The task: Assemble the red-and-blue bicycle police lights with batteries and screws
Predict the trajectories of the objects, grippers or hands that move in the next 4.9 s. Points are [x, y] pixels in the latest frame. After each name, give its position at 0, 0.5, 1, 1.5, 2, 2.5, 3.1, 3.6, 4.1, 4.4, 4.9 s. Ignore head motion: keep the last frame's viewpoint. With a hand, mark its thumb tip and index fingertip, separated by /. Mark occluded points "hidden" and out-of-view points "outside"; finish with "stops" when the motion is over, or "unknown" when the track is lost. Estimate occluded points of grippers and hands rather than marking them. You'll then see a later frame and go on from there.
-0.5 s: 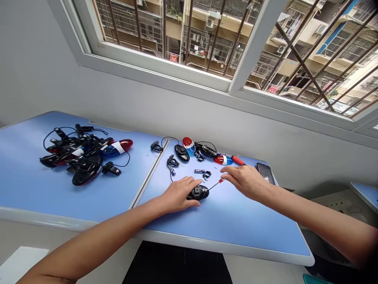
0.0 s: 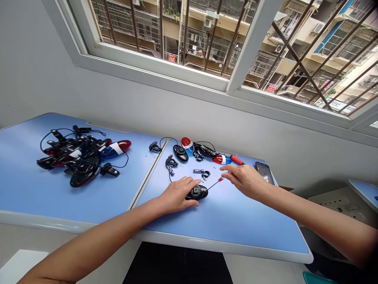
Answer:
screwdriver with clear and red handle: [220, 179] [221, 181] [219, 183] [219, 185] [237, 176] [233, 190] stops
left hand: [197, 203]/[202, 183] [197, 204]/[202, 183] [198, 203]/[202, 183] [198, 204]/[203, 183] [196, 208]/[202, 181] [192, 196]/[207, 182] [199, 201]/[205, 183] [195, 201]/[205, 185] [194, 206]/[204, 184] [197, 204]/[204, 185] [188, 172]/[191, 166]
right hand: [223, 174]/[220, 176] [224, 176]/[221, 176] [221, 180]/[221, 180] [218, 182]/[225, 182] [242, 176]/[242, 180] [237, 198]/[237, 193] [236, 192]/[235, 189] [209, 179]/[207, 179] [208, 180]/[206, 181] [211, 178]/[209, 178] [214, 172]/[212, 169]

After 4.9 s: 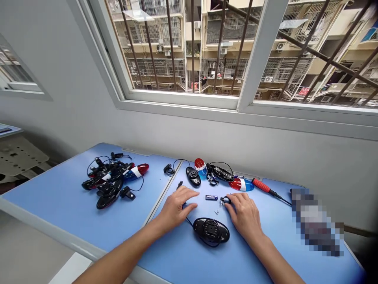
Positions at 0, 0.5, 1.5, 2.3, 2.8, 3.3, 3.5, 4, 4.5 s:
black ring clamp: [226, 200] [241, 195] stops
black ring clamp: [210, 177] [210, 177] [210, 177] [210, 177] [210, 177] [209, 185] stops
blue AA battery: [211, 197] [211, 197] [211, 197] [212, 215] [223, 202] [223, 203] [222, 203] [229, 200] [228, 206]
left hand: [195, 201]/[199, 194] [183, 189]/[186, 181] [194, 196]/[196, 186] [194, 197]/[197, 187] [200, 177]/[205, 177] [204, 186]/[209, 186] [204, 179]/[206, 180] [215, 179]/[214, 173] [229, 206]/[225, 210]
right hand: [228, 201]/[227, 197] [244, 196]/[243, 192] [230, 205]/[225, 201] [220, 218]/[214, 216] [231, 204]/[227, 204] [230, 206]/[228, 207] [229, 206]/[228, 207] [236, 202]/[234, 204] [231, 208]/[225, 203]

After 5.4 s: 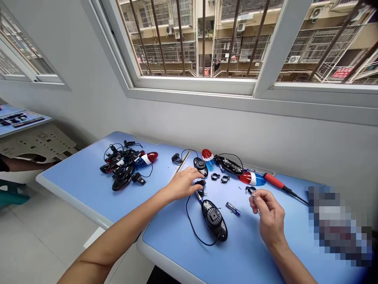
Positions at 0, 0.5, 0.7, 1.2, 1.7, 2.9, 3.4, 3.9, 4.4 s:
black ring clamp: [216, 177] [216, 176] [216, 175] [222, 194] [216, 209] [218, 208] [218, 212] [222, 207] [219, 207]
left hand: [200, 187]/[204, 180] [216, 182]/[220, 178] [218, 182]/[221, 178] [225, 200]/[222, 194] [216, 213]/[217, 207] [222, 211]/[217, 208] [221, 208]/[215, 207] [221, 217]/[221, 201] [216, 210]/[217, 209]
right hand: [255, 195]/[252, 198] [268, 191]/[264, 193] [265, 192]/[261, 193] [240, 202]/[238, 206] [228, 210]/[224, 213] [224, 213]/[217, 216] [219, 218]/[216, 221] [224, 213]/[223, 216] [220, 217]/[220, 217]

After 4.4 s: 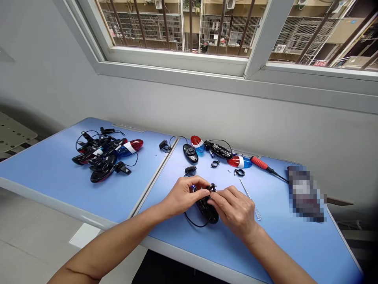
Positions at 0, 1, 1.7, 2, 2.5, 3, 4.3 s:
black ring clamp: [211, 189] [217, 205] [226, 194] [223, 182] [212, 173] [214, 178] [215, 186]
left hand: [208, 191]/[210, 190] [207, 189]/[209, 190] [218, 200]/[225, 192] [223, 185]/[229, 183] [213, 173]/[213, 168] [216, 178]/[211, 172] [216, 184]/[214, 182]
right hand: [213, 197]/[212, 196] [224, 214]/[215, 202] [228, 193]/[226, 199] [226, 184]/[222, 188] [223, 188]/[214, 182] [216, 186]/[212, 189] [221, 189]/[213, 190]

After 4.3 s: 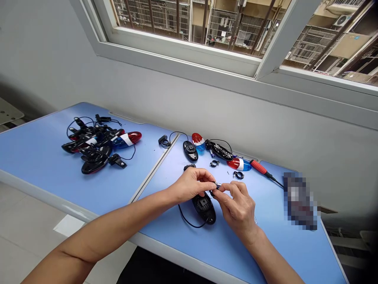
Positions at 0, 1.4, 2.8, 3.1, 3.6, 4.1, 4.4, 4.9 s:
black ring clamp: [215, 188] [214, 189] [218, 185] [210, 187] [204, 196] stops
blue AA battery: [223, 211] [223, 211] [223, 211] [223, 211] [222, 202] [222, 195] stops
left hand: [217, 187]/[215, 184] [216, 187]/[215, 185] [215, 187]/[216, 187] [207, 190]/[207, 189] [201, 199]/[201, 199] stops
right hand: [221, 191]/[213, 192] [219, 194]/[213, 194] [221, 196]/[222, 187] [214, 220]/[216, 196] [212, 213]/[207, 198] stops

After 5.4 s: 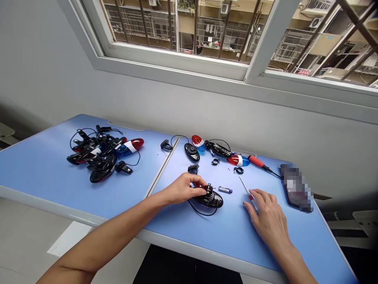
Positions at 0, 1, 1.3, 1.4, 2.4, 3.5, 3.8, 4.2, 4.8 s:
screwdriver with clear and red handle: [251, 196] [224, 218] [194, 211] [195, 208] [196, 207] [198, 197] [199, 196] [196, 195] [188, 199]
left hand: [206, 192]/[206, 191] [206, 193]/[207, 192] [205, 194]/[207, 194] [206, 195]/[207, 194] [205, 195]/[206, 195] [205, 193]/[208, 193] [204, 197]/[206, 196] stops
right hand: [246, 200]/[247, 191] [249, 209]/[243, 205] [230, 204]/[222, 202] [229, 202]/[223, 202] [230, 201]/[223, 200] [222, 185]/[224, 191] [218, 182]/[229, 193] [220, 186]/[224, 191] [222, 186]/[218, 194]

